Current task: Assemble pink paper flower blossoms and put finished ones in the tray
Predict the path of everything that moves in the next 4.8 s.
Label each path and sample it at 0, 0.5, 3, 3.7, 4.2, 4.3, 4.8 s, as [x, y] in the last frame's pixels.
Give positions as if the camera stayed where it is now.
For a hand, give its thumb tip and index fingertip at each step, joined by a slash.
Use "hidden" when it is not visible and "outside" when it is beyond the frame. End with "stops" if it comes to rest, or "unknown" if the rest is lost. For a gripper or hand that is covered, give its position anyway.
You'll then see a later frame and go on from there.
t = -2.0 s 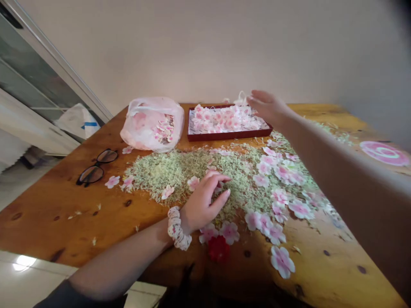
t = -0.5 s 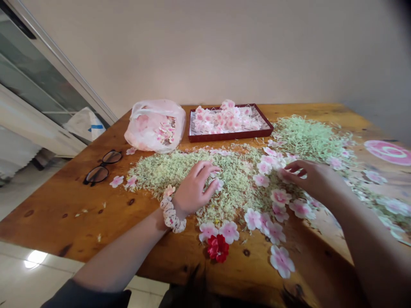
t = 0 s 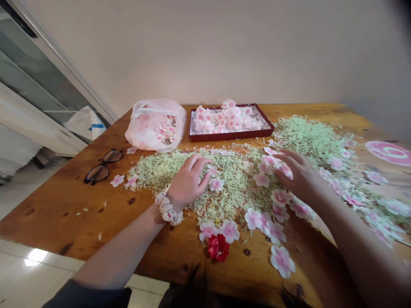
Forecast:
bunch of bright pink paper petals: hidden hidden hidden [203, 146] [194, 157] stops
left hand: [209, 172]/[213, 163] [199, 173]/[197, 172] unknown
right hand: [277, 168]/[274, 157] [273, 169]/[270, 162] [270, 171]/[266, 169] stops

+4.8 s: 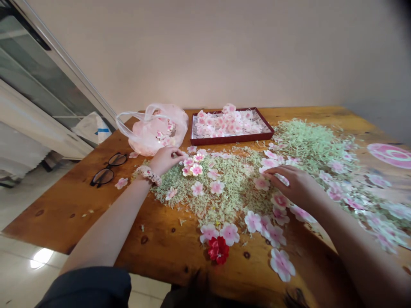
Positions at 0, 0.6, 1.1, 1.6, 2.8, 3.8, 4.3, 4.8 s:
pale pink paper blossom: [283, 180] [287, 174] [262, 169] [262, 169] [262, 172] [253, 179] [253, 178] [247, 176]
light pink paper petal: hidden hidden hidden hidden [203, 146] [249, 178] hidden hidden
left hand: [188, 157]/[184, 157] [194, 152]/[190, 142] [206, 144]/[203, 140] [211, 155]/[202, 153] [207, 144]/[207, 148] [254, 179]/[249, 184] [250, 176]/[249, 182] [248, 176]/[248, 179]
right hand: [269, 176]/[265, 175] [270, 171]/[266, 168] [265, 172]/[263, 177] [266, 170]/[259, 172] [264, 171]/[262, 173] [257, 178]/[260, 179] [258, 178]/[262, 175] [257, 179]/[257, 181]

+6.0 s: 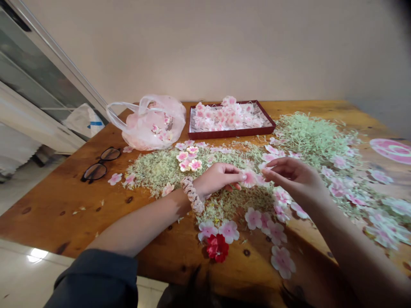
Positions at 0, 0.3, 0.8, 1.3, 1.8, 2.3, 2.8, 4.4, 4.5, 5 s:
pale pink paper blossom: [249, 178] [253, 183] [252, 181] [251, 180] [253, 179] [245, 164] [232, 184] [239, 205] [240, 205] [240, 209]
left hand: [251, 178]/[248, 182] [258, 184]/[253, 187] [256, 183]/[257, 184] [253, 181]/[255, 180] [260, 187]/[255, 184] [252, 168]/[249, 166] [232, 186]/[235, 185] [234, 204]/[245, 205] [235, 204]/[245, 204] [234, 206]/[247, 208]
right hand: [264, 173]/[268, 169] [259, 178]/[266, 179] [260, 180]/[271, 193] [257, 188]/[261, 188] [256, 183]/[262, 170] [274, 166]/[267, 166] [288, 159]/[286, 163] unknown

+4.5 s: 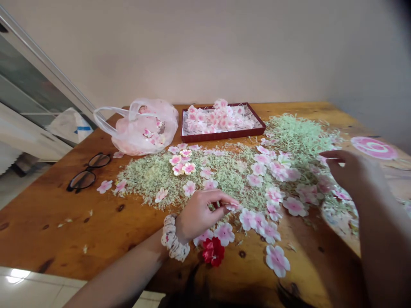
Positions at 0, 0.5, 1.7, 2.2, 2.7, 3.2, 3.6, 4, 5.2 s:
pale pink paper blossom: [233, 206] [233, 210] [234, 215] [237, 228] [237, 227] [236, 217] [235, 215] [236, 205] [215, 220]
small green flower stem: hidden [311, 155] [240, 206] [235, 213] [235, 212] hidden hidden hidden hidden
left hand: [228, 206]/[238, 206] [227, 208]/[240, 209] [235, 214]/[240, 218] [234, 223]/[242, 232] [235, 222]/[243, 230] [239, 223]/[232, 208] [235, 218]/[225, 206] [219, 194]/[215, 180] [176, 160]/[178, 161]
right hand: [325, 161]/[320, 155] [308, 156]/[308, 152] [243, 206]/[244, 208] [240, 212]/[240, 217] [239, 212]/[241, 219] [239, 210]/[238, 217] [237, 211]/[236, 218] [238, 205]/[237, 209] [231, 205]/[227, 206]

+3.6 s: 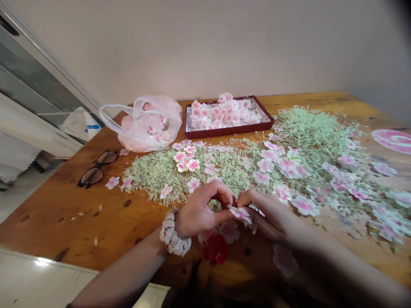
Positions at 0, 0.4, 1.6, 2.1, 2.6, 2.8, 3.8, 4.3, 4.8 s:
pale pink paper blossom: [240, 214] [242, 204] [220, 218] stops
pink paper flower petal: hidden hidden hidden hidden hidden hidden hidden [175, 161] [219, 212]
left hand: [241, 217]/[230, 204] [224, 192]/[220, 177] [181, 157]/[183, 157] [177, 155]/[179, 149] [187, 161]/[184, 160] [184, 158]/[184, 154] [186, 156]/[186, 150] [180, 156]/[182, 150] [227, 203]/[233, 201]
right hand: [242, 209]/[242, 216] [243, 203]/[243, 207] [236, 202]/[232, 203] [236, 202]/[232, 203] [236, 200]/[233, 201] [236, 200]/[233, 201] [239, 196]/[234, 197] [239, 196]/[234, 196] [233, 203]/[231, 205]

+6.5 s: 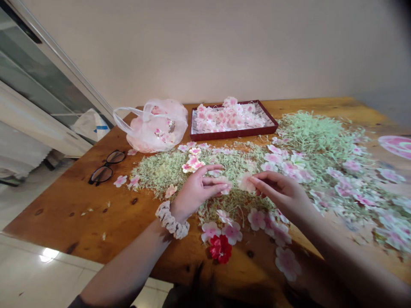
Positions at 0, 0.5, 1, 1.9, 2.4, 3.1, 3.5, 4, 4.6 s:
pink paper flower petal: [247, 182] [237, 205] [238, 195] [239, 194] [234, 191] [235, 192] [234, 191] [238, 196] [236, 195]
left hand: [229, 186]/[223, 172] [241, 207]/[234, 206] [239, 192]/[234, 201] [238, 192]/[237, 196] [236, 190]/[235, 193] [235, 190]/[234, 193] [238, 190]/[233, 195] [240, 192]/[237, 198] [239, 194]/[237, 199]
right hand: [252, 181]/[250, 185] [242, 199]/[250, 205] [242, 195]/[247, 198] [248, 186]/[247, 182] [246, 191]/[248, 193] [251, 186]/[254, 180] [257, 176]/[255, 170] [246, 191]/[247, 186] [244, 195]/[242, 197]

